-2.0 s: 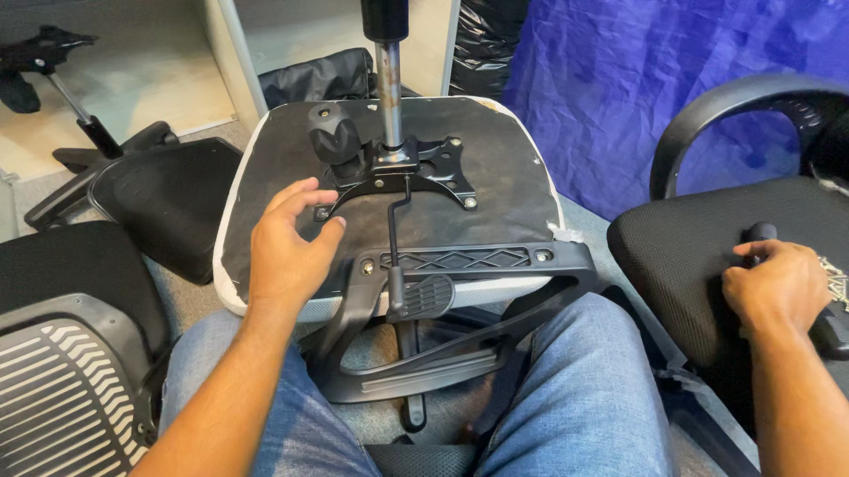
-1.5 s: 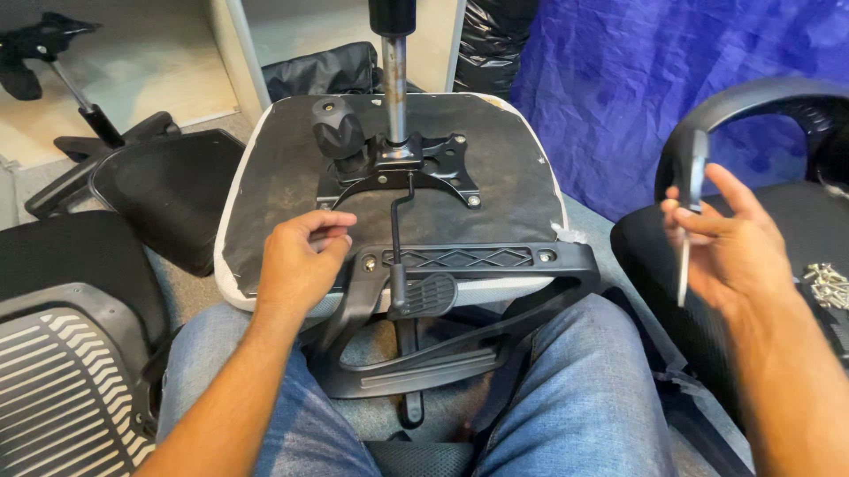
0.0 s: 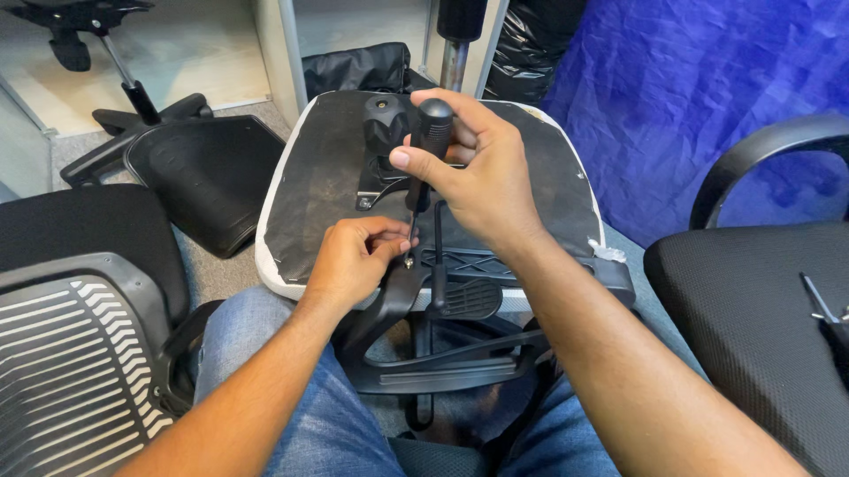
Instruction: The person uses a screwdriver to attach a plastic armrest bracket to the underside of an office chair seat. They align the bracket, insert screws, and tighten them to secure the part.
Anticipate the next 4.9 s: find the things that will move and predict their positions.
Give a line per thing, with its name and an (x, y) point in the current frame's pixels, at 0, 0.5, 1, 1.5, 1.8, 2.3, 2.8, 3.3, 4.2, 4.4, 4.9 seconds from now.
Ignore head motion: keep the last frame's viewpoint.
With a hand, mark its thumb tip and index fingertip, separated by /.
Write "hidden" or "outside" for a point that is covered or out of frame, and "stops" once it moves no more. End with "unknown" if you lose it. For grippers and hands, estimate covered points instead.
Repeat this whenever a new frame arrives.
black-handled screwdriver: (423, 175) (418, 177) (415, 181) (422, 181) (423, 185) (415, 185) (413, 177) (403, 178) (406, 185) (407, 186) (409, 191)
left hand: (405, 242)/(411, 232) (404, 242)/(410, 233) (402, 244)/(407, 235) (402, 242)/(408, 231) (406, 224)/(413, 203) (422, 217)/(412, 190) (411, 210)/(413, 183) (409, 211)/(416, 188) (421, 216)/(400, 195) (421, 219)/(403, 199) (421, 216)/(409, 197)
right hand: (399, 157)/(413, 99) (379, 165)/(413, 115) (377, 173)/(398, 106) (413, 166)/(404, 106) (412, 147)/(409, 97) (402, 145)/(396, 104) (415, 133)/(401, 98) (407, 137)/(386, 100) (397, 147)/(390, 106) (398, 153)/(393, 111) (393, 156)/(388, 127)

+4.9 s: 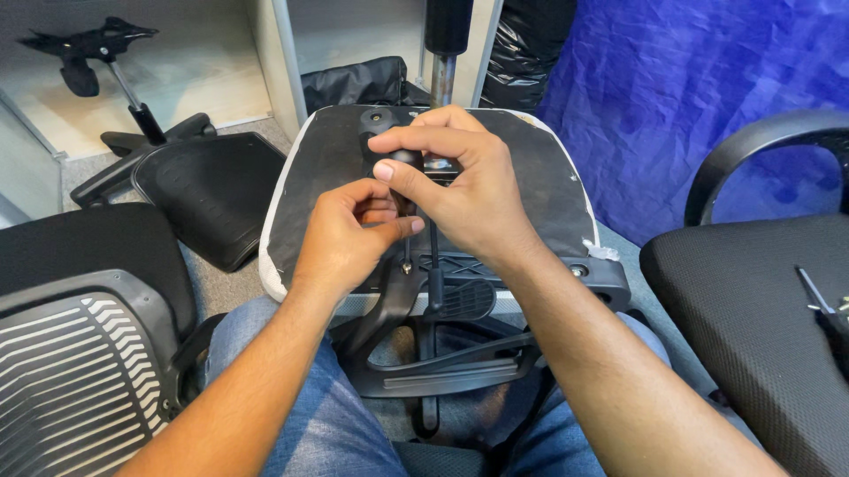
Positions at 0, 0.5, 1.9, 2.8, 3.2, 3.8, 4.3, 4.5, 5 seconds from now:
left hand: (418, 226)/(406, 209) (414, 226)/(411, 197) (410, 230)/(394, 206) (405, 230)/(410, 191) (410, 234)/(397, 192) (412, 230)/(409, 198) (419, 229)/(393, 209) (413, 227)/(406, 215) (418, 226)/(410, 196)
right hand: (387, 170)/(381, 143) (396, 160)/(384, 135) (386, 162)/(378, 137) (406, 145)/(378, 130) (402, 146)/(380, 133) (392, 159)/(379, 131) (381, 165)/(376, 133) (399, 152)/(377, 134) (397, 153)/(373, 131)

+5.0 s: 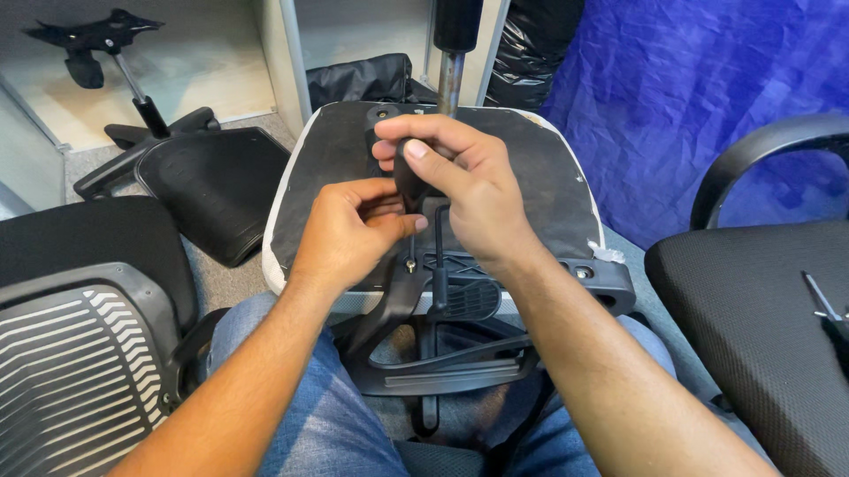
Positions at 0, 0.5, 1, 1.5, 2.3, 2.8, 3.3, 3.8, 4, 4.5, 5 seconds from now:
left hand: (425, 224)/(417, 194) (424, 225)/(405, 198) (429, 227)/(400, 203) (423, 229)/(396, 210) (422, 227)/(414, 191) (424, 230)/(408, 197) (425, 230)/(408, 199) (426, 231)/(408, 195) (424, 232)/(407, 201) stops
right hand: (408, 149)/(383, 127) (399, 162)/(385, 130) (399, 163)/(383, 138) (401, 159)/(383, 138) (415, 138)/(387, 128) (400, 153)/(384, 131) (390, 167)/(381, 138) (388, 169)/(384, 137) (402, 153)/(385, 129) (388, 167)/(380, 133) (385, 167)/(385, 130)

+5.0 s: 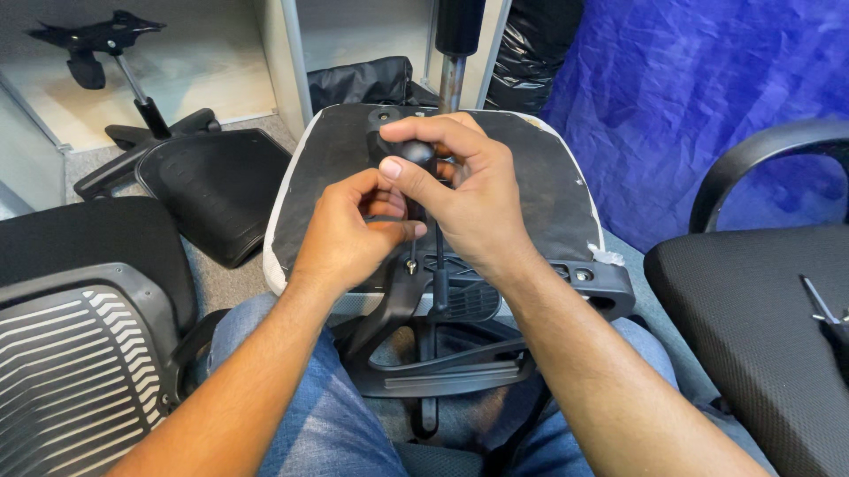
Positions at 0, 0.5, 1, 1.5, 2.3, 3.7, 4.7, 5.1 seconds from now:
left hand: (421, 233)/(403, 206) (423, 233)/(410, 206) (418, 225)/(422, 186) (423, 228)/(413, 189) (423, 231)/(405, 204) (425, 233)/(395, 212) (421, 226)/(406, 196) (422, 219)/(417, 184)
right hand: (388, 170)/(389, 133) (396, 160)/(389, 129) (417, 144)/(395, 124) (407, 154)/(393, 126) (401, 159)/(391, 130) (400, 160)/(388, 124) (397, 160)/(386, 130) (407, 154)/(391, 121)

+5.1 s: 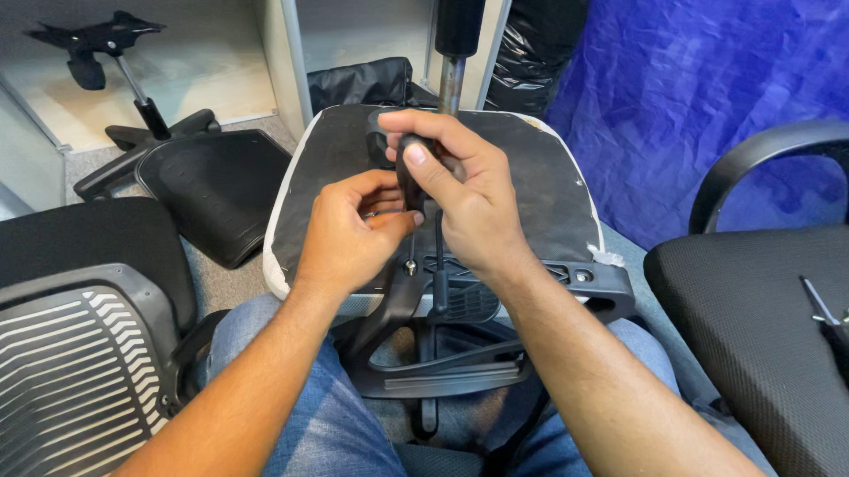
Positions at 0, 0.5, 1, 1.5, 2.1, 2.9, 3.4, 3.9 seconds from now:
black-handled screwdriver: (411, 192) (414, 198) (416, 202) (413, 193) (411, 194) (373, 178) (370, 180) (384, 211)
small silver screw: (410, 266) (411, 267) (411, 267) (412, 269) (412, 271) (412, 269) (419, 250) (427, 230)
left hand: (422, 220)/(417, 186) (427, 224)/(403, 203) (433, 232)/(410, 198) (424, 228)/(417, 199) (425, 228)/(422, 200) (400, 215)/(384, 182) (393, 214)/(378, 183) (405, 232)/(398, 203)
right hand: (406, 156)/(390, 122) (402, 160)/(388, 135) (397, 171)/(389, 141) (410, 153)/(387, 133) (410, 151)/(388, 131) (416, 263)/(424, 251) (418, 273)/(425, 264) (431, 238)/(432, 226)

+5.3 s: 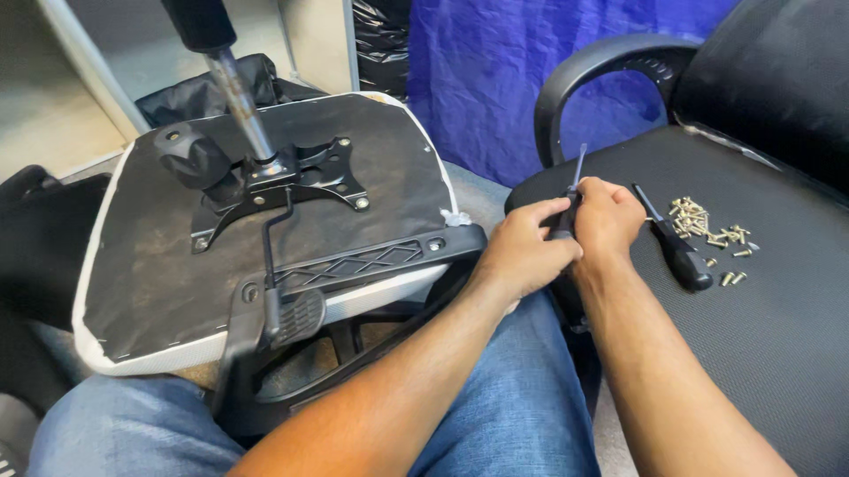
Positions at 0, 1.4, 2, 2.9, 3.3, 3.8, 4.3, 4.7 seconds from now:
black-handled screwdriver: (570, 205) (596, 215) (517, 158) (443, 158) (447, 161) (448, 167) (450, 170) (442, 175)
left hand: (569, 255)/(562, 208) (619, 243)/(603, 198) (496, 195)/(498, 152) (430, 235)/(437, 226) (431, 235)/(437, 229) (428, 235)/(446, 218) (433, 242)/(441, 235) (434, 245)/(443, 236)
right hand: (586, 181)/(585, 185) (619, 227)/(603, 192) (513, 163)/(522, 128) (442, 145)/(445, 98) (442, 148)/(457, 78) (452, 156)/(456, 94) (445, 150)/(458, 88) (438, 162)/(446, 100)

